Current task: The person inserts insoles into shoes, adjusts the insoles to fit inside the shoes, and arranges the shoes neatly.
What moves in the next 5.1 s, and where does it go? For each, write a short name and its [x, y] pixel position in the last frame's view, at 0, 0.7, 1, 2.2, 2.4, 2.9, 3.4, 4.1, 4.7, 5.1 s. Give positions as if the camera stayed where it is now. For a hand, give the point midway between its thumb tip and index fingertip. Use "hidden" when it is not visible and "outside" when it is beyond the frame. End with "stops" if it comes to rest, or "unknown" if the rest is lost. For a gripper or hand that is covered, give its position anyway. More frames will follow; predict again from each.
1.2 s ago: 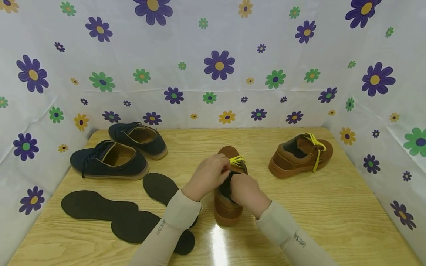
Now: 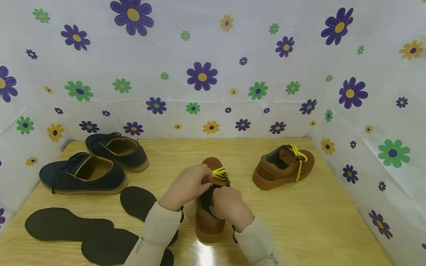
brown shoe with yellow laces: [283, 168] [283, 168] [283, 168] [281, 166] [281, 167] [280, 171] [275, 177] [270, 183] [262, 188] [253, 189]
left hand: [205, 181] [205, 181] [207, 180] [204, 176] stops
right hand: [209, 204] [215, 191] [252, 160] [277, 168] [277, 168] [281, 170] [281, 174] [275, 178] [267, 180] [260, 181]

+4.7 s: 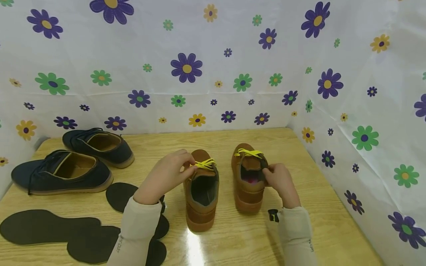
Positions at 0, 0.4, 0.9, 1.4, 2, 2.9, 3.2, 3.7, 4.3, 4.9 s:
brown shoe with yellow laces: [249, 178] [240, 179] [236, 182] [235, 183] [234, 184] [229, 191] stops
black insole: [124, 199] [124, 199] [124, 199] [124, 199] [124, 199] [124, 199] [124, 199] [124, 199] [132, 214] [132, 215]
left hand: [190, 167] [190, 167] [190, 166] [190, 166] [185, 166] [155, 164] [128, 167] [122, 184] [119, 193] [120, 193]
right hand: [254, 170] [247, 171] [241, 174] [240, 175] [240, 178] [214, 170] [215, 172] [214, 173] [214, 174] [217, 172]

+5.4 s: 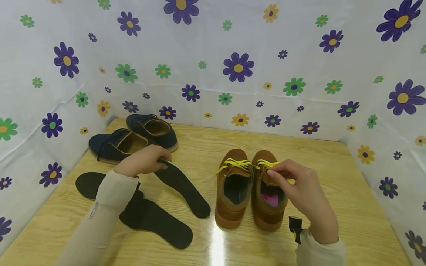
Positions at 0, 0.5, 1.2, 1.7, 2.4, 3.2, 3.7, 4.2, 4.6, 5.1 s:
black insole: [180, 185] [186, 178] [185, 151] [204, 140] [241, 154] [248, 164] [252, 165] [251, 163] [248, 163] [248, 166]
left hand: [165, 165] [173, 156] [161, 132] [171, 132] [199, 140] [213, 150] [221, 157] [221, 158] [222, 160] [227, 163]
right hand: [259, 171] [257, 172] [254, 171] [261, 160] [262, 150] [256, 165] [259, 166] [264, 156] [242, 162] [239, 164]

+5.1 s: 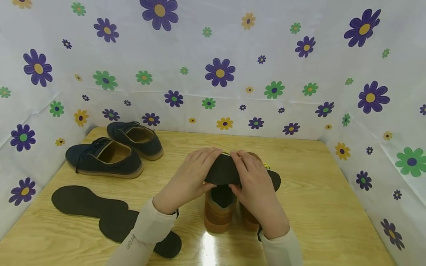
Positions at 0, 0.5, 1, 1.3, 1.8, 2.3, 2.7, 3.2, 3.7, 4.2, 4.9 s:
brown shoe with yellow laces: [248, 216] [248, 216] [248, 216] [248, 216] [260, 198] [261, 196] [256, 198] [253, 195] [252, 194] [252, 190] [257, 188]
black insole: [224, 170] [232, 172] [261, 166] [278, 178] [285, 204] [286, 219] [279, 227] [265, 211] [262, 207] [260, 202] [259, 189]
left hand: [212, 167] [220, 167] [223, 149] [240, 166] [253, 175] [257, 167] [256, 164] [256, 165] stops
right hand: [223, 167] [230, 170] [256, 168] [268, 175] [276, 196] [278, 207] [272, 212] [258, 195] [255, 189] [252, 183] [252, 190]

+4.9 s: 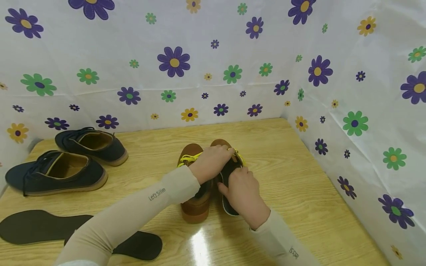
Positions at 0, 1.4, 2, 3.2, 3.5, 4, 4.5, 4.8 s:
right hand: [221, 178] [228, 189] [223, 180] [224, 183] [223, 178] [217, 170] [223, 175] [224, 173]

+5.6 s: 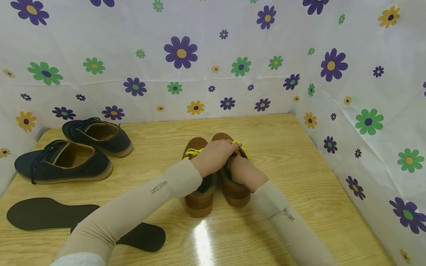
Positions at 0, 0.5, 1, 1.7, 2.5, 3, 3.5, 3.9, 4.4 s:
brown shoe with yellow laces: [229, 176] [230, 176] [234, 172] [234, 172] [232, 170] [231, 170] [238, 168] [243, 166] [243, 166]
brown shoe with yellow laces: [202, 186] [202, 186] [202, 186] [202, 186] [202, 186] [202, 186] [202, 186] [195, 174] [199, 174]
black insole: [228, 170] [231, 169] [237, 165] stops
left hand: [228, 149] [228, 149] [225, 150] [221, 152] [208, 147] [176, 146] [176, 155] [181, 161] [183, 171]
right hand: [223, 168] [224, 173] [231, 153] [228, 152] [232, 149] [235, 157] [245, 156] [248, 155] [250, 154]

